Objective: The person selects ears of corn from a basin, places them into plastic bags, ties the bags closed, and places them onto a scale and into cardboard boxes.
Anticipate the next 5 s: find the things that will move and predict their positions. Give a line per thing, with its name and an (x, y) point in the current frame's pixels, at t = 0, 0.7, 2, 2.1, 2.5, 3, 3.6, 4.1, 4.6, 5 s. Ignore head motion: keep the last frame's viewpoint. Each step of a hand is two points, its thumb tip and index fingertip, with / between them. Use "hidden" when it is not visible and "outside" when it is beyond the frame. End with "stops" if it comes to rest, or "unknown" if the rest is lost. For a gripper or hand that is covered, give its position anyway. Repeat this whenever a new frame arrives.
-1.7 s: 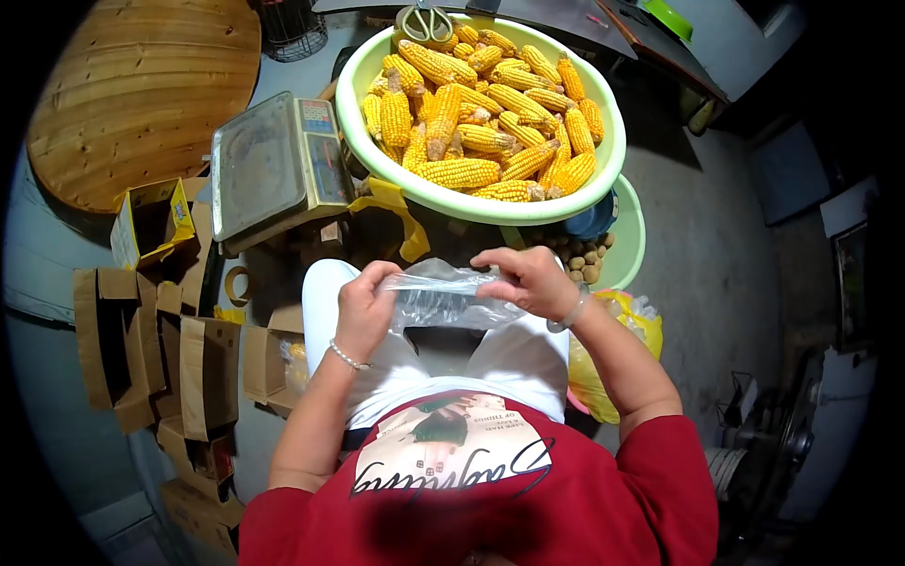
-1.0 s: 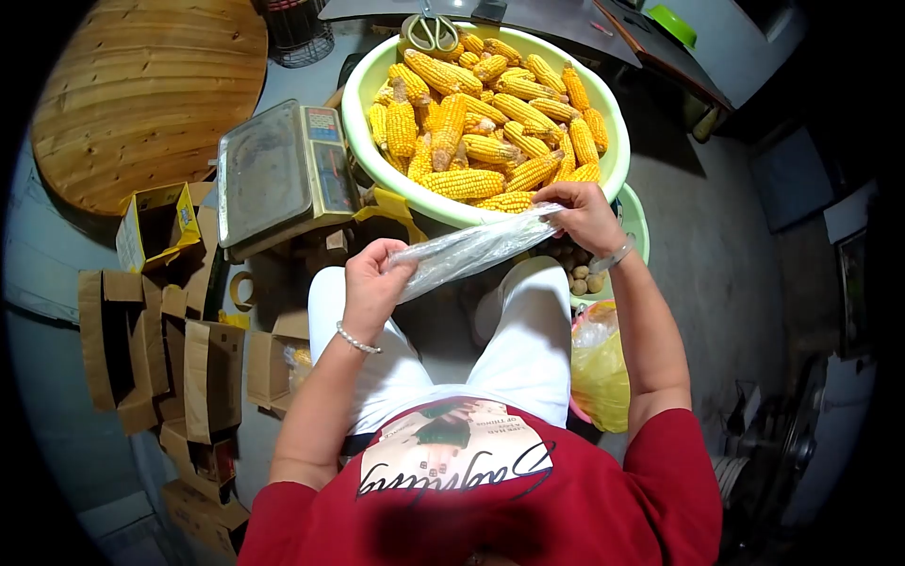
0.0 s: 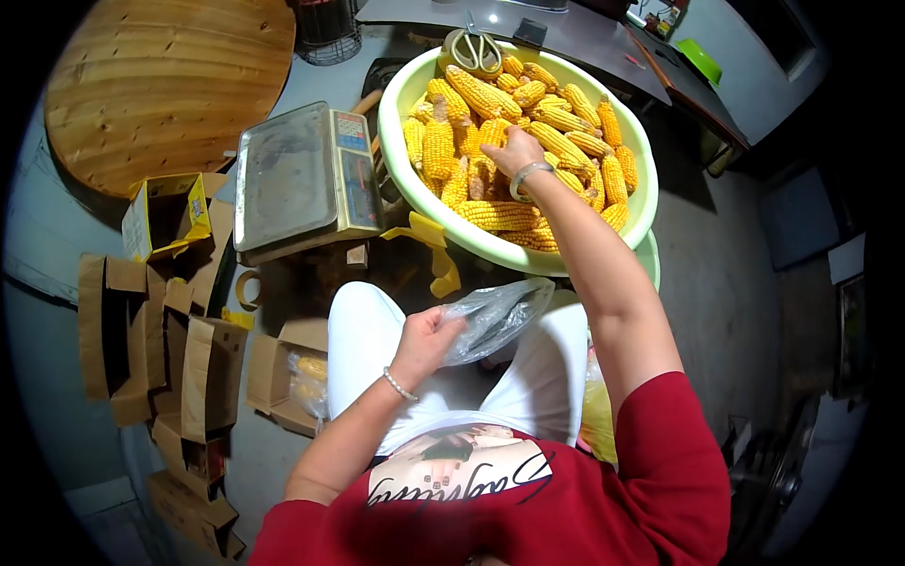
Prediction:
clear plastic bag: (495, 318) (489, 315) (530, 231) (529, 237) (511, 215) (513, 206) (536, 202) (555, 212) (562, 211) (577, 214)
yellow ear of corn: (486, 150) (490, 152) (566, 169) (547, 185) (516, 206) (512, 202) (533, 217) (546, 230) stops
left hand: (462, 319)/(466, 324) (456, 321)/(461, 324) (501, 194)/(494, 210) (497, 193)/(490, 208) (486, 176)/(477, 186) (480, 172)/(475, 170) (495, 151)/(487, 155) (536, 144)/(542, 140) (584, 146)/(585, 139) (610, 181)/(611, 166)
right hand: (484, 147)/(507, 138) (482, 143)/(515, 125) (573, 206)/(561, 135) (557, 222)/(541, 151) (539, 226)/(513, 186) (541, 217)/(534, 189) (618, 212)/(622, 211) (637, 177)/(637, 171) (643, 156)/(634, 143) (644, 172)/(636, 156)

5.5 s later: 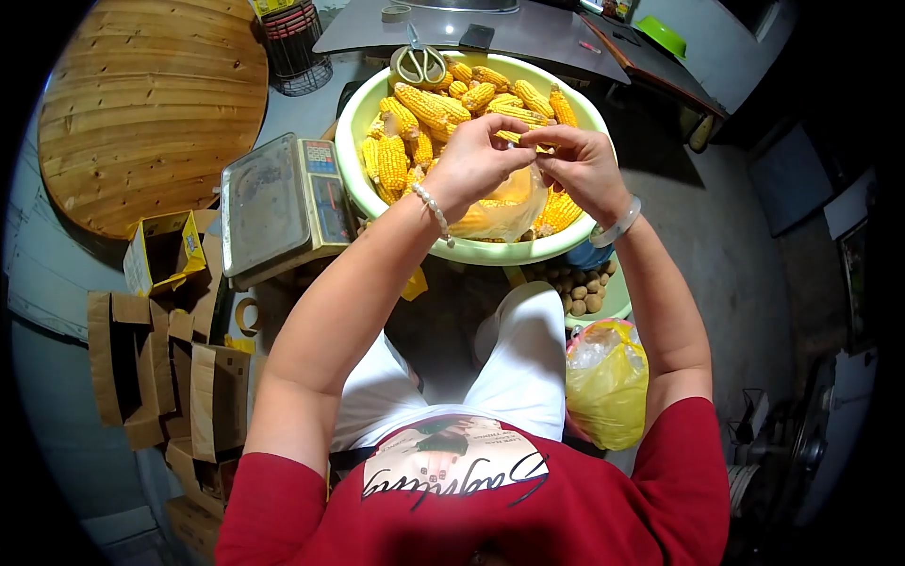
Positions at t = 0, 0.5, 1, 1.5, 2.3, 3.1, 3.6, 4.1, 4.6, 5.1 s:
clear plastic bag: (505, 207) (495, 171) (303, 147) (256, 174) (257, 189) stops
yellow ear of corn: (489, 219) (497, 194) (306, 171) (262, 177) (262, 196) stops
left hand: (532, 154)/(530, 139) (453, 67)/(465, 58) (249, 58)/(270, 48) (214, 120)/(221, 115) (229, 165)/(223, 161) (327, 293)/(327, 289) (323, 293)/(325, 290) (324, 293)/(325, 290) (321, 292)/(323, 289) (284, 269)/(285, 266)
right hand: (535, 159)/(523, 144) (564, 144)/(556, 130) (531, 206)/(527, 200) stops

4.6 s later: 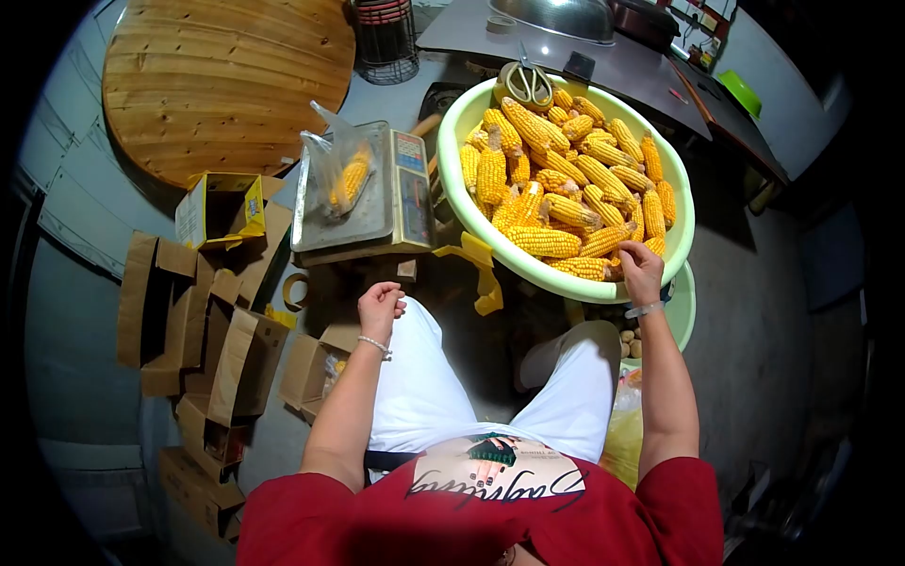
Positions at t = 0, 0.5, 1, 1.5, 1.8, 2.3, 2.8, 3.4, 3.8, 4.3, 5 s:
clear plastic bag: (346, 170) (346, 170) (346, 170) (351, 171) (350, 168) (372, 115) (594, 212) (605, 250) (580, 249) (570, 243) (569, 252)
yellow ear of corn: (352, 178) (352, 178) (352, 178) (353, 178) (353, 177) (371, 124) (588, 237) (599, 259) (572, 258) (568, 249) (566, 254)
left hand: (396, 289)/(399, 286) (362, 258)/(364, 255) (318, 135)/(281, 135) (329, 109)/(318, 111) (333, 96)/(331, 104) (371, 39)/(371, 47) (614, 124)/(614, 132) (659, 195)/(658, 198) (617, 207)/(625, 198) (618, 201)/(623, 160) (583, 225)/(589, 221)
right hand: (621, 251)/(620, 245) (621, 252)/(620, 246) (620, 251)/(618, 247) (619, 252)/(618, 246) (620, 253)/(619, 248) (620, 252)/(619, 246) (641, 244)/(646, 223) (635, 229)/(623, 215) (622, 203)/(611, 208) (603, 207)/(586, 220) (594, 223)/(595, 215)

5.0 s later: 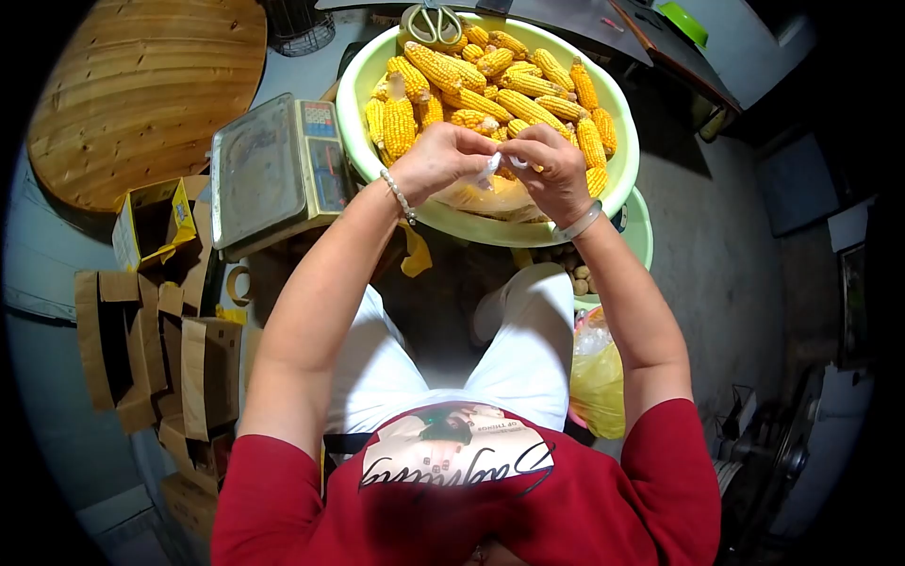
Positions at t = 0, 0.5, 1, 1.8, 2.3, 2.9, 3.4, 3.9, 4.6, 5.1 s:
clear plastic bag: (492, 195) (489, 187) (507, 197) (445, 169) (239, 274) (252, 380) (289, 355) (293, 350) (290, 346) (297, 344)
yellow ear of corn: (489, 198) (482, 193) (505, 202) (446, 176) (249, 270) (260, 379) (301, 353) (311, 350) stops
left hand: (494, 164)/(503, 158) (469, 136)/(472, 129) (500, 178)/(503, 162) (451, 142)/(450, 127) (228, 257)/(226, 240) (240, 364)/(237, 356) (282, 350)/(279, 347) (296, 343)/(294, 341) (307, 352)/(295, 345) (316, 349)/(296, 342)
right hand: (508, 160)/(506, 150) (522, 161)/(518, 153) (508, 153)/(506, 154) (551, 121)/(540, 118) (440, 217)/(444, 188) (437, 226)/(443, 204) (436, 225)/(442, 204) stops

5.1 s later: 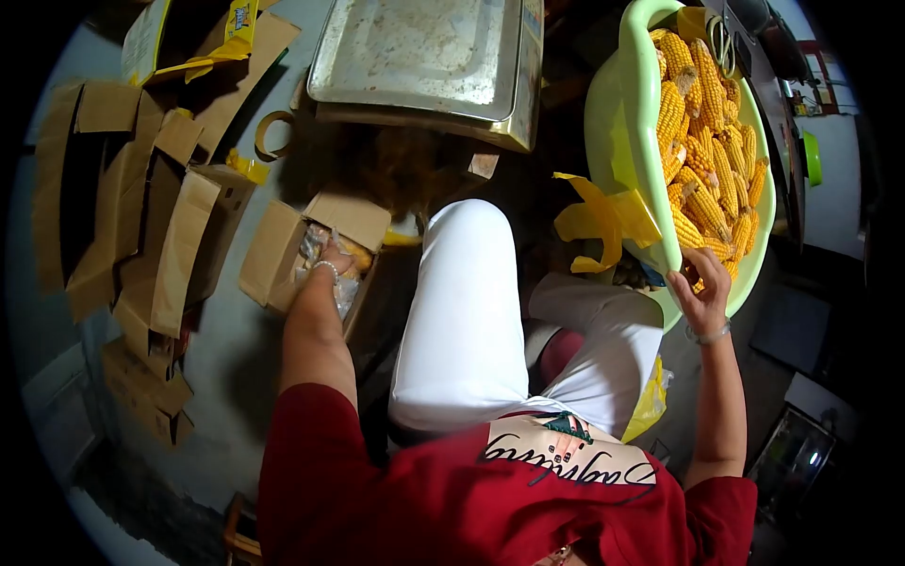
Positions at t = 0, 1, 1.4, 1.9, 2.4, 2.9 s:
left hand: (355, 258)/(327, 236) (354, 296)/(347, 285) (377, 244)/(378, 237) (525, 252)/(525, 244) (540, 262)/(538, 252) (531, 262)/(529, 252)
right hand: (671, 274)/(682, 254) (676, 279)/(686, 260) (701, 302)/(707, 291) (711, 353)/(713, 349) (674, 388)/(671, 384) (630, 374)/(634, 371)

